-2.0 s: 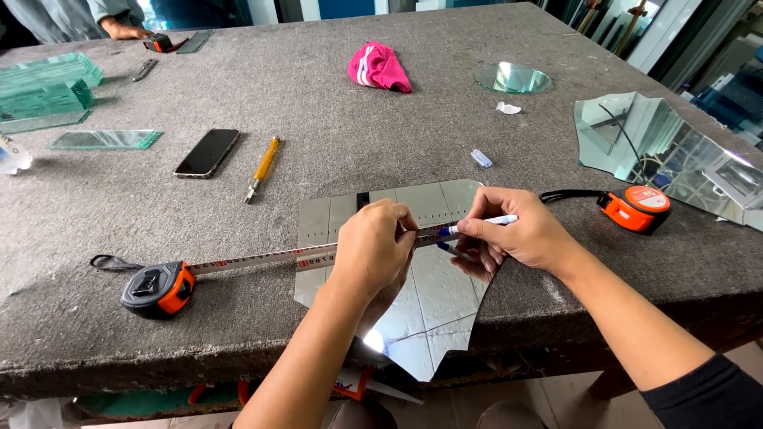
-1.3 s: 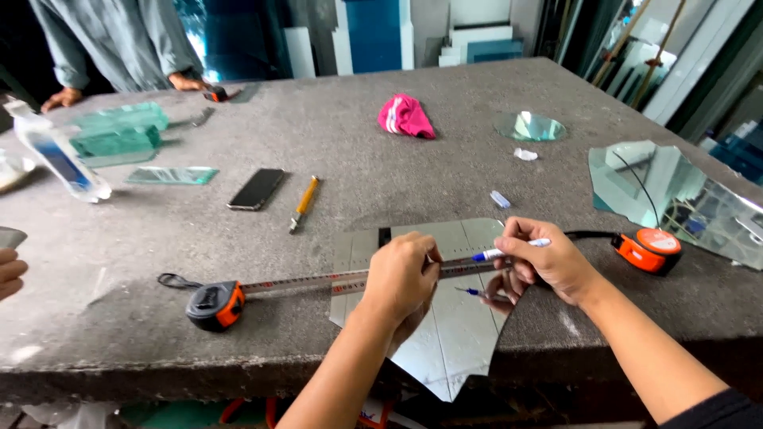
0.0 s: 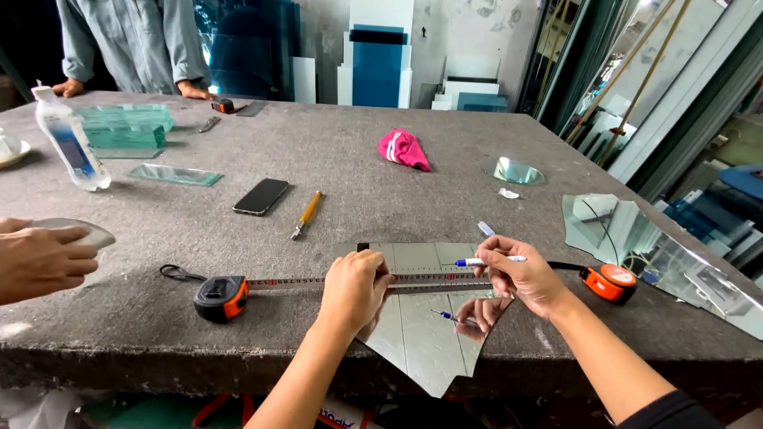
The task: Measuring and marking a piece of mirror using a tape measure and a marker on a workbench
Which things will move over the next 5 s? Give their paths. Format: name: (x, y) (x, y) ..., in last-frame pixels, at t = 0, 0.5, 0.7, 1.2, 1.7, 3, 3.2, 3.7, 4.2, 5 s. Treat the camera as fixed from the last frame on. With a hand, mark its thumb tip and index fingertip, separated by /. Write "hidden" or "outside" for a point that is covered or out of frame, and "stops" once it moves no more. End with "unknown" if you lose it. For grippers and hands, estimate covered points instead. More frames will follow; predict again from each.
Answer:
white and blue marker: (489, 261) (486, 275) (484, 278) (483, 278) (484, 280) (485, 278) (484, 276) (480, 275) (474, 275) (474, 275)
right hand: (480, 251)/(480, 256) (470, 275)/(473, 275) (470, 275)/(475, 279) (469, 273)/(473, 279) (472, 276)/(476, 285) (472, 274)/(476, 282) (471, 271)/(474, 278) (466, 272)/(471, 279) (460, 272)/(463, 278) (460, 272)/(464, 277)

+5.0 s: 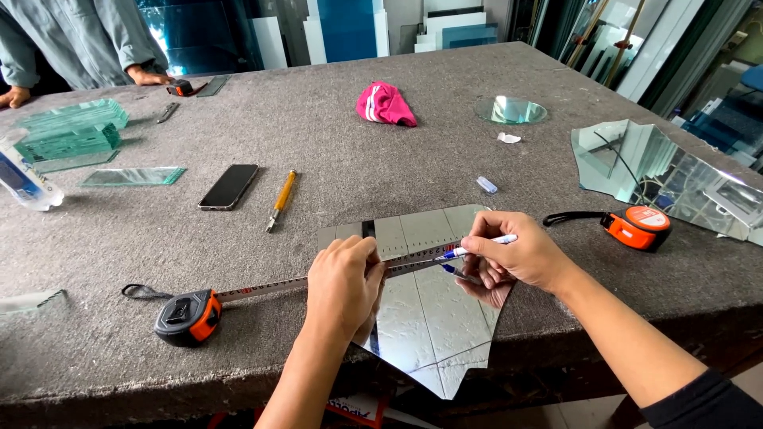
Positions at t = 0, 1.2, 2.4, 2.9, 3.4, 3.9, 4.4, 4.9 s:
white and blue marker: (478, 245) (487, 243) (488, 239) (488, 239) stops
left hand: (379, 270)/(370, 271) (382, 262)/(370, 271) (383, 268)/(368, 268) (383, 268)/(369, 267) (384, 265)/(371, 265) (387, 265)/(373, 264) (397, 265)/(381, 262) (405, 257)/(394, 261)
right hand: (462, 245)/(467, 250) (471, 238)/(489, 253) (474, 231)/(483, 247) (474, 230)/(482, 242) (476, 230)/(486, 250) (479, 232)/(490, 249) stops

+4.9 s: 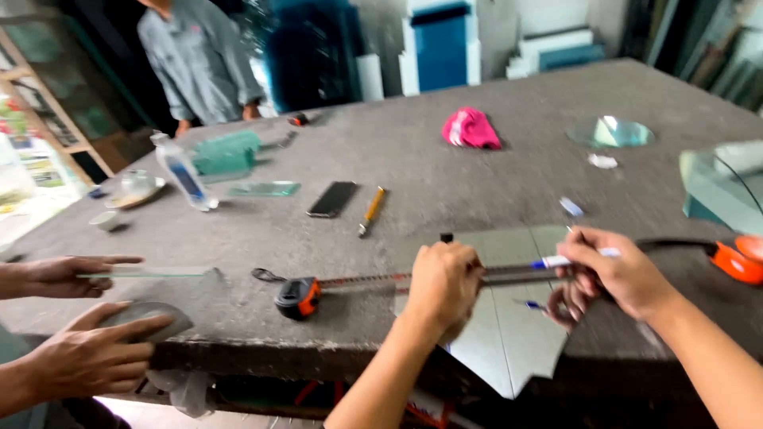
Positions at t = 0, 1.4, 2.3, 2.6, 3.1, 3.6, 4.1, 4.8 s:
white and blue marker: (575, 259) (546, 253) (548, 257) stops
right hand: (557, 245)/(573, 262) (526, 255)/(535, 258) stops

